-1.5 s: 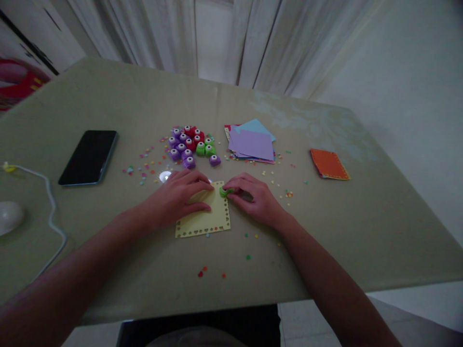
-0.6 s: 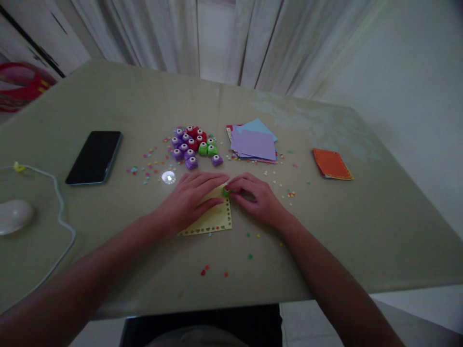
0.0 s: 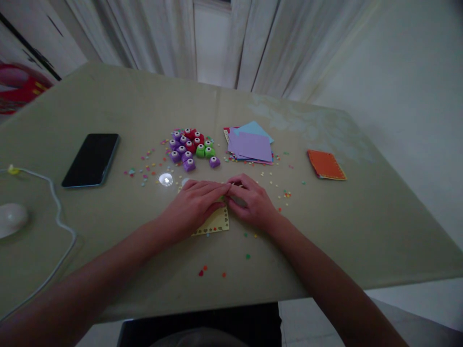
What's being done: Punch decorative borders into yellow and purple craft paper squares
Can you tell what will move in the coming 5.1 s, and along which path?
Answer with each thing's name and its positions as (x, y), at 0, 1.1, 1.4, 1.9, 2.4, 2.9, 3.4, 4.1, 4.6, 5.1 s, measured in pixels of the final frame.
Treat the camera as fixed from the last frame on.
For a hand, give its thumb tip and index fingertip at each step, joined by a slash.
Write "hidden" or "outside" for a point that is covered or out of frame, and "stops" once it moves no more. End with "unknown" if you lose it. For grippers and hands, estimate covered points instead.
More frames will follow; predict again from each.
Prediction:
green craft punch: hidden (227, 187) (228, 187) (228, 188) (229, 187) (235, 184) (259, 174) (267, 173) (273, 171) (273, 171)
purple craft punch: (190, 165) (190, 165) (190, 165) (190, 165) (190, 165) (190, 165) (190, 164) (199, 176) (230, 188) (242, 175)
left hand: (221, 201)/(230, 188) (218, 202)/(217, 179) (218, 202)/(217, 180) (218, 202)/(218, 180) (218, 201)/(217, 181) (217, 201)/(216, 182) (192, 170)/(192, 160) (203, 181)/(202, 171) (216, 197)/(217, 186) (213, 198)/(206, 183)
right hand: (229, 199)/(223, 196) (228, 192)/(226, 185) (228, 192)/(225, 183) (228, 192)/(224, 184) (228, 192)/(224, 184) (235, 187)/(231, 180) (253, 177)/(254, 172) (242, 181)/(245, 171) (226, 189)/(226, 181) (243, 176)/(241, 168)

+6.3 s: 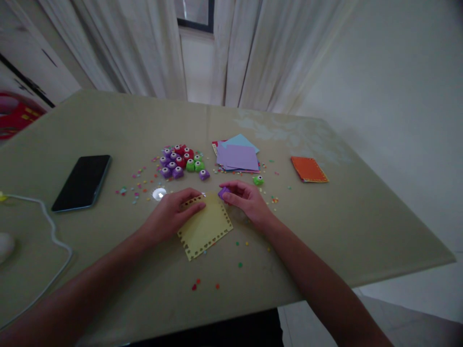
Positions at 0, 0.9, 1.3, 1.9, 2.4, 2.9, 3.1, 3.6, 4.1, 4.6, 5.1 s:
left hand: (206, 203)/(204, 202) (207, 202)/(208, 203) (208, 205)/(209, 202) (211, 225)/(210, 205) (210, 226)/(212, 205) (210, 226)/(212, 204) (209, 227)/(211, 205) (206, 228)/(210, 206) (207, 226)/(210, 203) (216, 221)/(222, 195) (217, 220)/(222, 195)
right hand: (221, 196)/(220, 188) (220, 199)/(217, 190) (211, 205)/(218, 198) (228, 190)/(227, 193) (225, 199)/(224, 194) (225, 199)/(224, 195) (224, 200)/(223, 195) (223, 201)/(222, 197) (223, 203)/(221, 193) (225, 204)/(218, 202) (228, 203)/(219, 202)

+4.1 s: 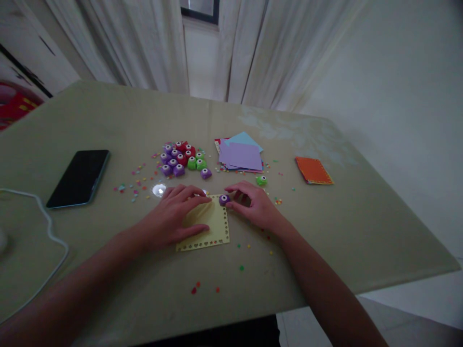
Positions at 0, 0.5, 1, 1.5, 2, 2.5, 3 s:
left hand: (208, 226)/(211, 202) (218, 221)/(223, 195) (218, 221)/(224, 194) (217, 211)/(226, 198) (214, 205)/(226, 197) unknown
right hand: (225, 203)/(223, 193) (227, 204)/(220, 202) (230, 203)/(221, 201) (230, 202)/(222, 202) (230, 201)/(222, 203) outside/(258, 345) (246, 309)/(255, 284)

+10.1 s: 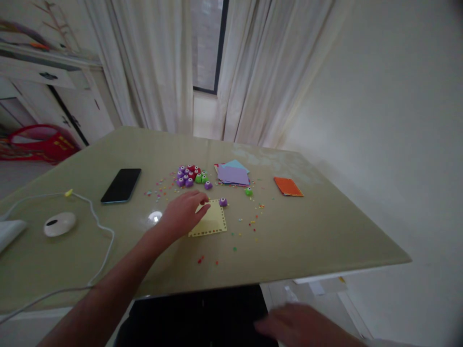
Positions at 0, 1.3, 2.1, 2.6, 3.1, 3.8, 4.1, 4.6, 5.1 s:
yellow paper square with punched border: (208, 218) (215, 204) (253, 182) (286, 187) (280, 169) (211, 197) (211, 194) (212, 196) (215, 197)
stack of punched paper squares, orange and red: (288, 187) (288, 187) (288, 187) (288, 183) (287, 162) (215, 190) (213, 192) (213, 194) (217, 194)
left hand: (208, 205)/(207, 207) (212, 196)/(208, 192) (209, 191)/(207, 188) (211, 195)/(212, 194) (210, 194)/(210, 190) (205, 186)/(203, 188) (205, 191)/(202, 190) (208, 193)/(205, 188) (213, 197)/(207, 188)

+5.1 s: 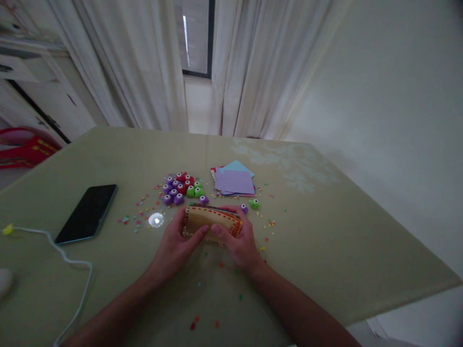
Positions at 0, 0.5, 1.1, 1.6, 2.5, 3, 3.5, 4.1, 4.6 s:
stack of punched paper squares, orange and red: (213, 219) (214, 226) (210, 226) (217, 217) (212, 247) outside (243, 336) (253, 232) (234, 237)
left hand: (208, 225)/(201, 208) (206, 225)/(205, 220) (206, 226)/(208, 224) (198, 216)/(199, 208) (174, 205)/(173, 198) (178, 205)/(178, 197) (175, 206)/(177, 199) (188, 218)/(193, 208) (202, 228)/(208, 213)
right hand: (212, 226)/(219, 211) (213, 227)/(218, 223) (208, 227)/(213, 225) (225, 220)/(216, 211) (223, 261)/(214, 245) outside/(210, 327) (274, 330)/(240, 301) (272, 245)/(256, 231) (250, 252)/(235, 238)

